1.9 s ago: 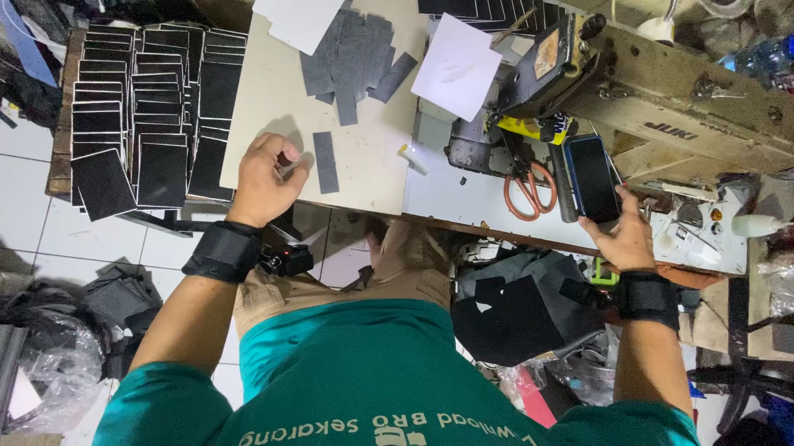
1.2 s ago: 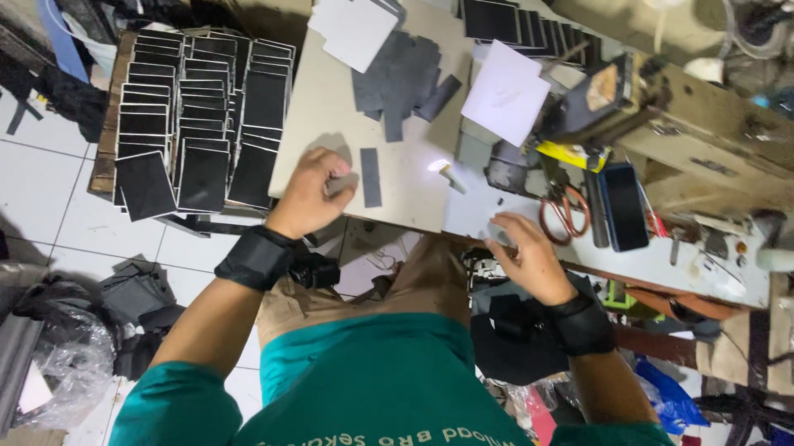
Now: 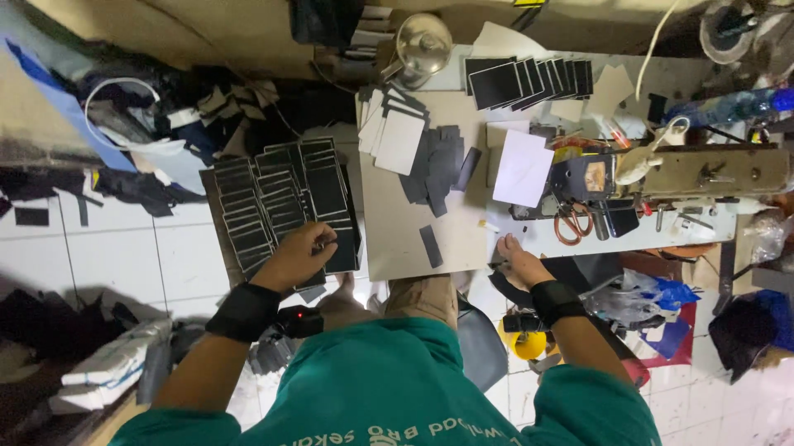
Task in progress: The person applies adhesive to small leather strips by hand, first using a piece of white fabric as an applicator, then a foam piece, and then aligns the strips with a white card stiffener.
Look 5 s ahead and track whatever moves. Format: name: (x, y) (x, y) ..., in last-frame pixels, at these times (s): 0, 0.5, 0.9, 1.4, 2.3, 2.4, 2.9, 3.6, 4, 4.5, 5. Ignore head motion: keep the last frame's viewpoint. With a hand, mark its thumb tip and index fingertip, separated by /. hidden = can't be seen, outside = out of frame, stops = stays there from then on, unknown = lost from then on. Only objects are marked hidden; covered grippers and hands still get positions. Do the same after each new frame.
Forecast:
glue-stained white cover sheet: (522, 168) (522, 168) (522, 168) (522, 168) (522, 168) (522, 168) (522, 168) (522, 168) (543, 153) (551, 173) (579, 186)
square glue container: hidden hidden hidden hidden hidden hidden hidden (543, 221) (543, 221) (522, 193) (527, 187)
left hand: (336, 249)/(333, 242) (339, 243)/(336, 233) (336, 233)/(333, 224) (328, 239)/(326, 230) (352, 247)/(349, 235) (362, 251)/(358, 238) (403, 261)/(400, 252) (469, 254)/(465, 227) (485, 207)/(479, 158) (492, 193)/(491, 119) (515, 187)/(522, 133)
right hand: (502, 269)/(500, 242) (495, 265)/(497, 238) (494, 267)/(500, 238) (498, 260)/(499, 233) (514, 281)/(503, 242) (519, 284)/(507, 245) (523, 257)/(521, 223) (535, 226)/(550, 204) (534, 192)/(530, 173) (544, 198)/(536, 191) (560, 201)/(554, 195)

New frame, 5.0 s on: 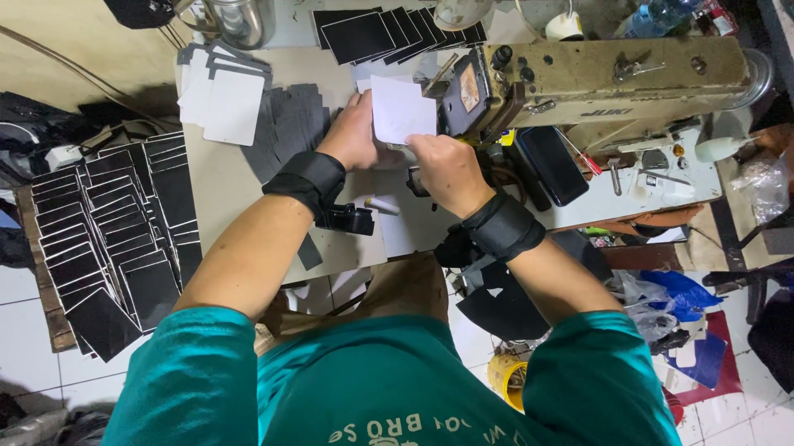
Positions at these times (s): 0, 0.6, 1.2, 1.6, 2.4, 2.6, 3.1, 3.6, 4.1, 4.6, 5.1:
white stick glue applicator: (381, 206) (381, 206) (381, 206) (381, 206) (411, 150) (391, 143) (384, 137) (398, 135) (383, 174) (315, 216) (300, 206)
glue-stained white cover sheet: (403, 110) (455, 130) (444, 147) (412, 160) stops
left hand: (398, 158)/(387, 95) (398, 169)/(369, 108) (365, 187)/(341, 110) (273, 223)/(261, 207) (280, 227)/(276, 211) (278, 228)/(276, 210) (281, 234)/(276, 212) (282, 233)/(278, 212) (282, 234)/(277, 209) (289, 245)/(280, 213) (293, 248)/(283, 214)
right hand: (423, 151)/(411, 143) (478, 162)/(486, 159) (458, 173)/(479, 139) (404, 214)/(408, 201) (413, 152)/(419, 140) (393, 142)/(390, 133) (391, 138)/(380, 124) (404, 125)/(400, 112) (388, 169)/(377, 155) (327, 209)/(311, 200) (307, 200)/(301, 195)

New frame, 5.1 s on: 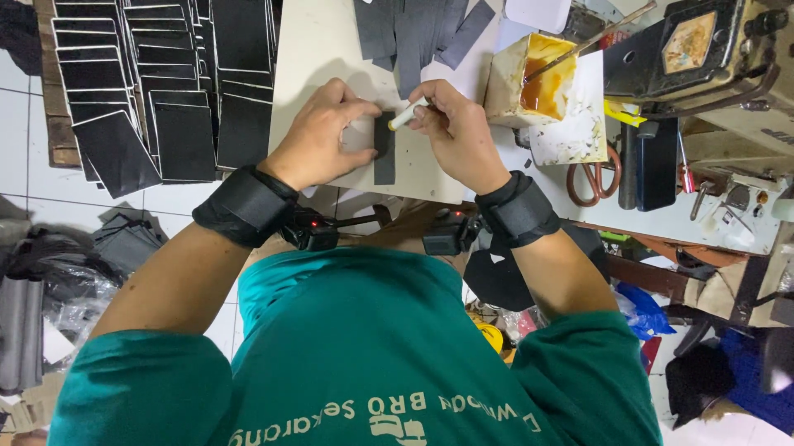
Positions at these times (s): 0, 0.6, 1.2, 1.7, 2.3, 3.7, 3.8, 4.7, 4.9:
dark gray leather strip: (385, 149) (385, 149) (385, 149) (385, 149) (385, 149) (378, 158) (364, 148) (363, 173) (363, 163)
white stick glue applicator: (407, 114) (405, 114) (401, 166) (402, 113) (395, 167) (438, 143) (430, 143) (500, 164) hidden
left hand: (371, 156)/(376, 112) (371, 159)/(378, 113) (371, 159)/(377, 112) (372, 165)/(376, 112) (371, 140)/(374, 112) (369, 140)/(367, 127) (350, 137)/(348, 125) (367, 160)/(382, 155) (366, 148)/(390, 142)
right hand: (418, 111)/(414, 102) (415, 110)/(412, 99) (410, 162)/(403, 151) (415, 109)/(411, 98) (404, 168)/(395, 153) (458, 138)/(450, 131) (449, 136)/(442, 129) (497, 164)/(500, 153) (477, 168)/(475, 162)

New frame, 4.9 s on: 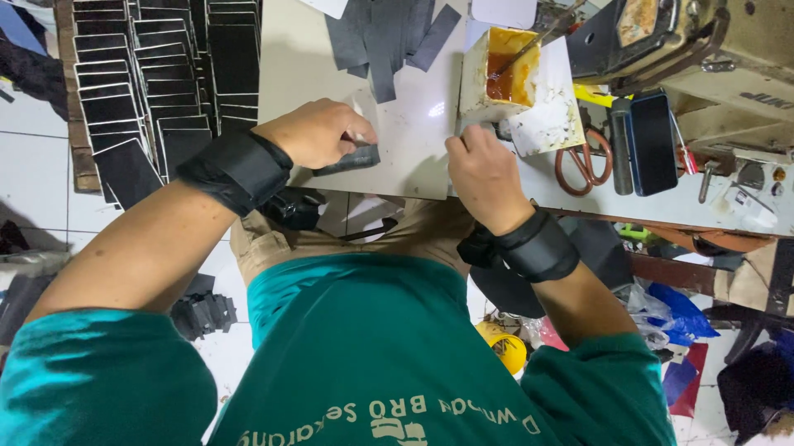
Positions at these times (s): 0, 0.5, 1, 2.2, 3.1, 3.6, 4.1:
left hand: (349, 147)/(372, 140) (292, 121)/(300, 108) (188, 191)/(168, 179) (221, 176)/(162, 163) (218, 174)/(177, 149) (223, 169)/(186, 130) (215, 137)/(215, 129)
right hand: (457, 157)/(454, 150) (440, 159)/(434, 150) (385, 163)/(402, 164) (366, 187)/(378, 185) (365, 189)/(376, 184) (359, 188)/(368, 184) (359, 183)/(366, 179)

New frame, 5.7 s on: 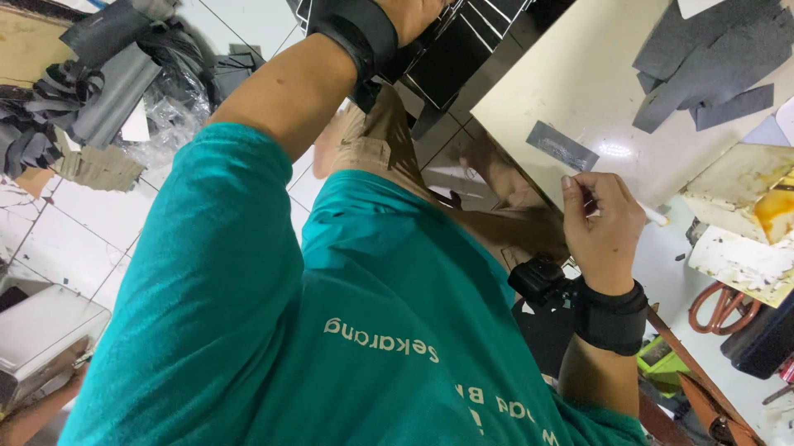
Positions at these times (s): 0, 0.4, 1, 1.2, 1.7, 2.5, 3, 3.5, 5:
white card stiffener with black back: hidden hidden hidden hidden (547, 89) (572, 194) (570, 183) stops
right hand: (568, 180)/(577, 184) (575, 187)/(583, 191) (584, 180)/(592, 182) (586, 185)/(596, 187) (587, 182)/(592, 175) (578, 201)/(573, 189) (563, 193)/(589, 180) (567, 187)/(586, 175) (568, 185)/(601, 161)

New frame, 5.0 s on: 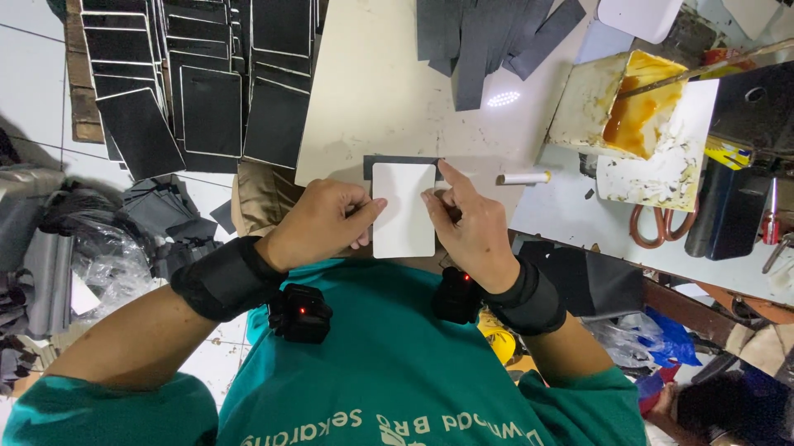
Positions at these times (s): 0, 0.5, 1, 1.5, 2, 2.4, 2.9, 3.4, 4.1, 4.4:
dark gray leather strip: (403, 161) (403, 161) (403, 161) (403, 161) (405, 126) outside outside outside hidden hidden
white stick glue applicator: (522, 178) (522, 178) (522, 178) (522, 178) (522, 178) (522, 178) (542, 190) (564, 203) (647, 118) (623, 102)
white card stiffener with black back: (403, 211) (404, 211) (402, 213) (401, 215) (402, 188) (393, 51) outside outside hidden hidden
dark gray leather strip: (469, 79) (469, 79) (469, 79) (469, 79) (469, 79) (469, 79) (469, 79) (469, 79) (472, 73) (464, 122)
left hand: (385, 207)/(367, 232) (386, 206)/(367, 232) (385, 206)/(366, 230) (384, 205)/(367, 227) (377, 187)/(370, 192) (358, 43)/(344, 59) outside (450, 63)/(472, 21) (464, 77)/(464, 74) (452, 122)/(460, 113)
right hand: (426, 198)/(442, 162) (425, 198)/(436, 169) (414, 206)/(412, 175) (422, 214)/(394, 173) (469, 197)/(460, 167) (516, 199)/(522, 175) (514, 203)/(512, 173) (559, 205)/(572, 189) (654, 127)/(671, 108) (636, 110)/(643, 90)

